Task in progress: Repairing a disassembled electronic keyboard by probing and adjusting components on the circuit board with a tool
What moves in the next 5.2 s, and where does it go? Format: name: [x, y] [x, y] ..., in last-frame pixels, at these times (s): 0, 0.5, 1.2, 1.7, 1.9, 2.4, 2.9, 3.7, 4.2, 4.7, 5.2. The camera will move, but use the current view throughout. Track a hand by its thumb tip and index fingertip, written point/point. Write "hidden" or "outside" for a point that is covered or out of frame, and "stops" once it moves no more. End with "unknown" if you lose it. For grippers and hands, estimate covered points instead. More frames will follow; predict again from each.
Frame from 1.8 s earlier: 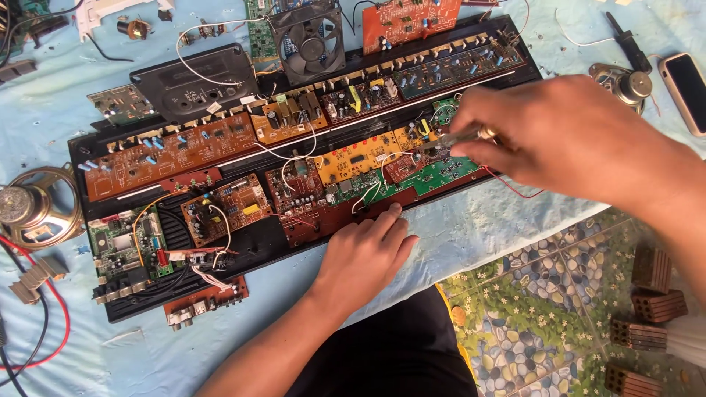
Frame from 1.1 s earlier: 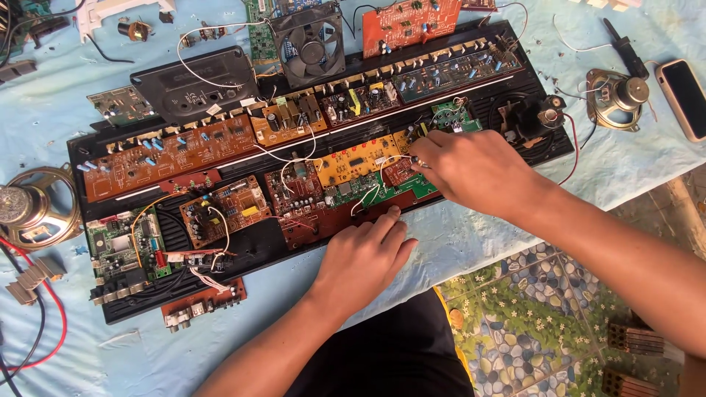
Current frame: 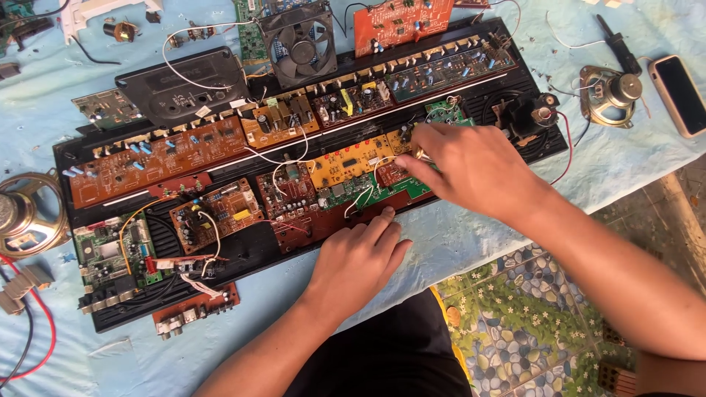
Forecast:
clear-handled tester screwdriver: [419, 156] [457, 158] [474, 161] [467, 170] [463, 169] [478, 164] [466, 174] [452, 191] [458, 182] [573, 164] hidden
left hand: [404, 237]/[395, 228] [412, 243]/[394, 233] [412, 242]/[395, 233] [411, 243]/[394, 233] [412, 242]/[396, 232] [412, 243]/[396, 231] [414, 238]/[407, 211] [412, 242]/[400, 207] [411, 244]/[398, 208] stops
right hand: [408, 164]/[423, 157] [459, 159]/[470, 144] [476, 159]/[487, 152] [463, 182]/[474, 161] [465, 182]/[463, 155] [477, 176]/[482, 152] [461, 185]/[469, 164] [472, 209]/[452, 187] [468, 195]/[461, 173] [610, 149]/[628, 143] [453, 185]/[449, 159]

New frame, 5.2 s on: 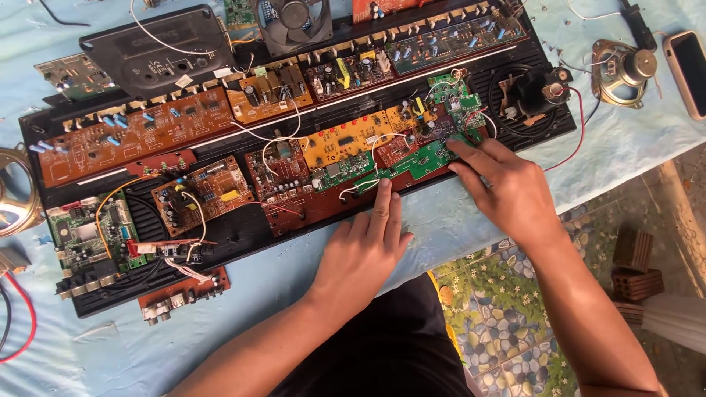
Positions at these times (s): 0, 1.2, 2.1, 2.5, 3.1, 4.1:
right hand: [453, 169]/[450, 141] [451, 165]/[452, 144] [451, 167]/[451, 144] [450, 167]/[452, 147] [447, 171]/[446, 155] [406, 148]/[414, 139]

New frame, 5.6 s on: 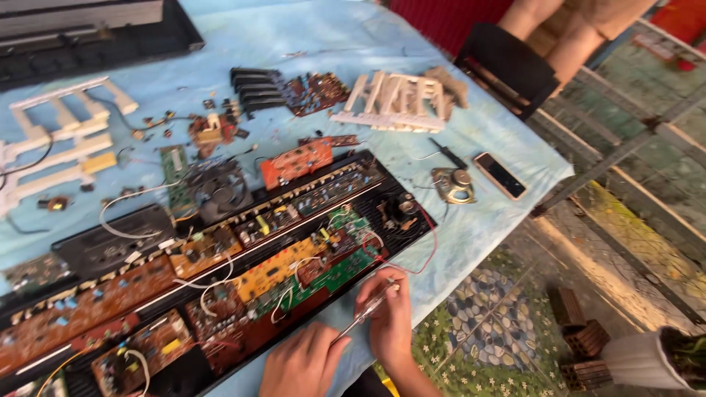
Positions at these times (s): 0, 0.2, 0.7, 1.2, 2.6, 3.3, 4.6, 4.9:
clear-handled tester screwdriver: [367, 309] [368, 301] [369, 298] [368, 289] [364, 293] [366, 288] [373, 272] [353, 280]
left hand: [346, 339]/[330, 347] [354, 344]/[324, 355] [343, 340]/[334, 354] [347, 336]/[337, 352] [344, 331]/[339, 342] [346, 326]/[338, 337] [336, 324]/[329, 328] [332, 322]/[324, 321]
right hand: [390, 288]/[378, 278] [377, 284]/[369, 263] [378, 283]/[378, 254] [518, 240]/[521, 230] [500, 189]/[520, 170] [499, 196]/[520, 177] [378, 274]/[384, 247] [357, 280]/[358, 261]

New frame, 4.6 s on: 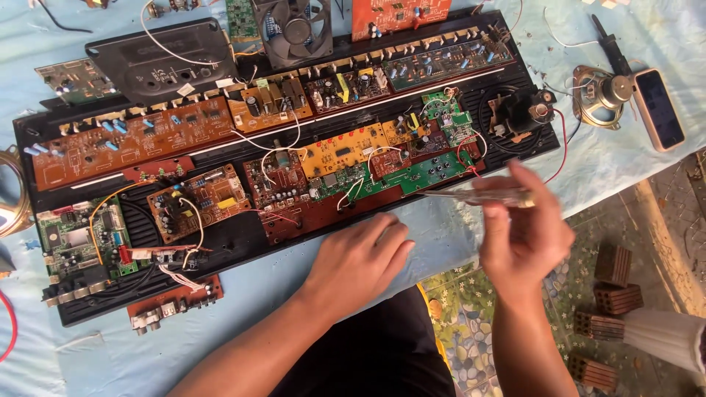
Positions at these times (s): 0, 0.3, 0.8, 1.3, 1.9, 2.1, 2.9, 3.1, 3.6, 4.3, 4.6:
clear-handled tester screwdriver: [485, 196] [450, 198] [452, 192] [454, 198] [445, 204] [447, 203] [491, 211] [504, 214] [537, 220] [457, 200] [446, 198]
right hand: [493, 202]/[514, 167] [455, 200]/[465, 175] [458, 194]/[465, 175] [454, 204]/[465, 185] [451, 213]/[454, 192] [448, 212]/[450, 192] outside outside [550, 222]/[513, 219] [465, 205]/[440, 196] [454, 206]/[435, 196]

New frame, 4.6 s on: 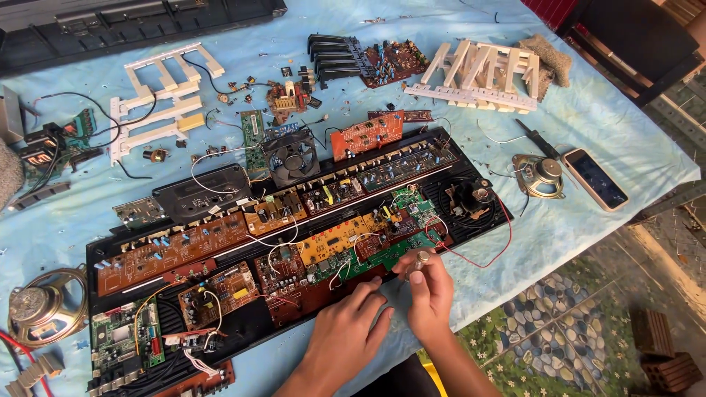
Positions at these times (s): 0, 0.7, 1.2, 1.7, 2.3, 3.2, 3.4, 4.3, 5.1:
clear-handled tester screwdriver: [413, 267] [410, 274] [415, 268] [435, 259] [433, 264] [427, 267] [423, 271] [423, 273] [482, 246]
right hand: [418, 271]/[406, 266] [411, 273]/[408, 267] [423, 269]/[429, 248] [448, 258]/[466, 230] [446, 262]/[466, 235] [441, 268]/[461, 239] [435, 270]/[456, 242] [439, 269]/[450, 245] [490, 247]/[513, 228]

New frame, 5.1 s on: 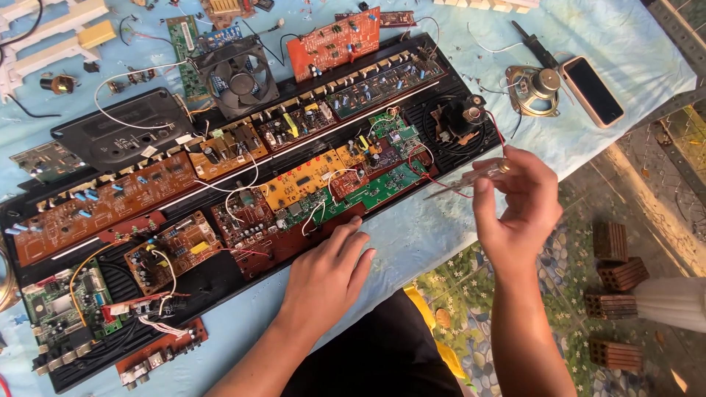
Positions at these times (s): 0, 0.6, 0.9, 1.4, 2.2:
clear-handled tester screwdriver: [474, 178] [462, 166] [462, 163] [457, 163] [451, 167]
right hand: [484, 178]/[511, 154] [472, 168]/[500, 151] [471, 162]/[498, 146] [467, 164]/[493, 145] [467, 168]/[483, 147]

